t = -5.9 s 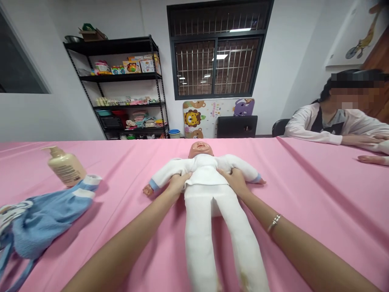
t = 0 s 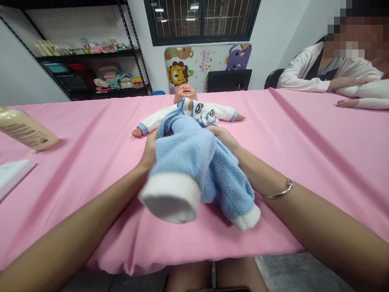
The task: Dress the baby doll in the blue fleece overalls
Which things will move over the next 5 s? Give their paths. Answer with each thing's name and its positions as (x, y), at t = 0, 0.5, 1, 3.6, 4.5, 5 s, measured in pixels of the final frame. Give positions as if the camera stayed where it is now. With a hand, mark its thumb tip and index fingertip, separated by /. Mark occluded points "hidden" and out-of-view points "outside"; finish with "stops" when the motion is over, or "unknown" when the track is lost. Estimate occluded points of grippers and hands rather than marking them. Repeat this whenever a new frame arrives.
blue fleece overalls: (198, 161) (190, 164) (189, 160) (201, 165) (204, 159) (201, 158)
right hand: (197, 137)/(188, 136) (201, 137)/(187, 124) (198, 138)/(192, 137) (201, 115)/(194, 123) (210, 121)/(207, 123) unknown

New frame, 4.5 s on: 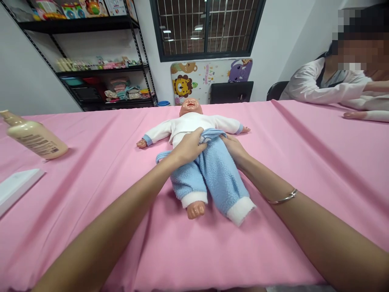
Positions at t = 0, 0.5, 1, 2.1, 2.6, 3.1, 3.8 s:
baby doll in white top: (198, 142) (198, 142) (198, 142) (198, 159) (199, 157) (203, 155) (204, 162)
blue fleece overalls: (208, 170) (205, 169) (202, 167) (206, 182) (205, 175) (210, 177) (208, 181)
left hand: (205, 143)/(205, 141) (199, 134)/(203, 134) (204, 144)/(205, 140) (178, 152)/(181, 149) (179, 143)/(178, 145) unknown

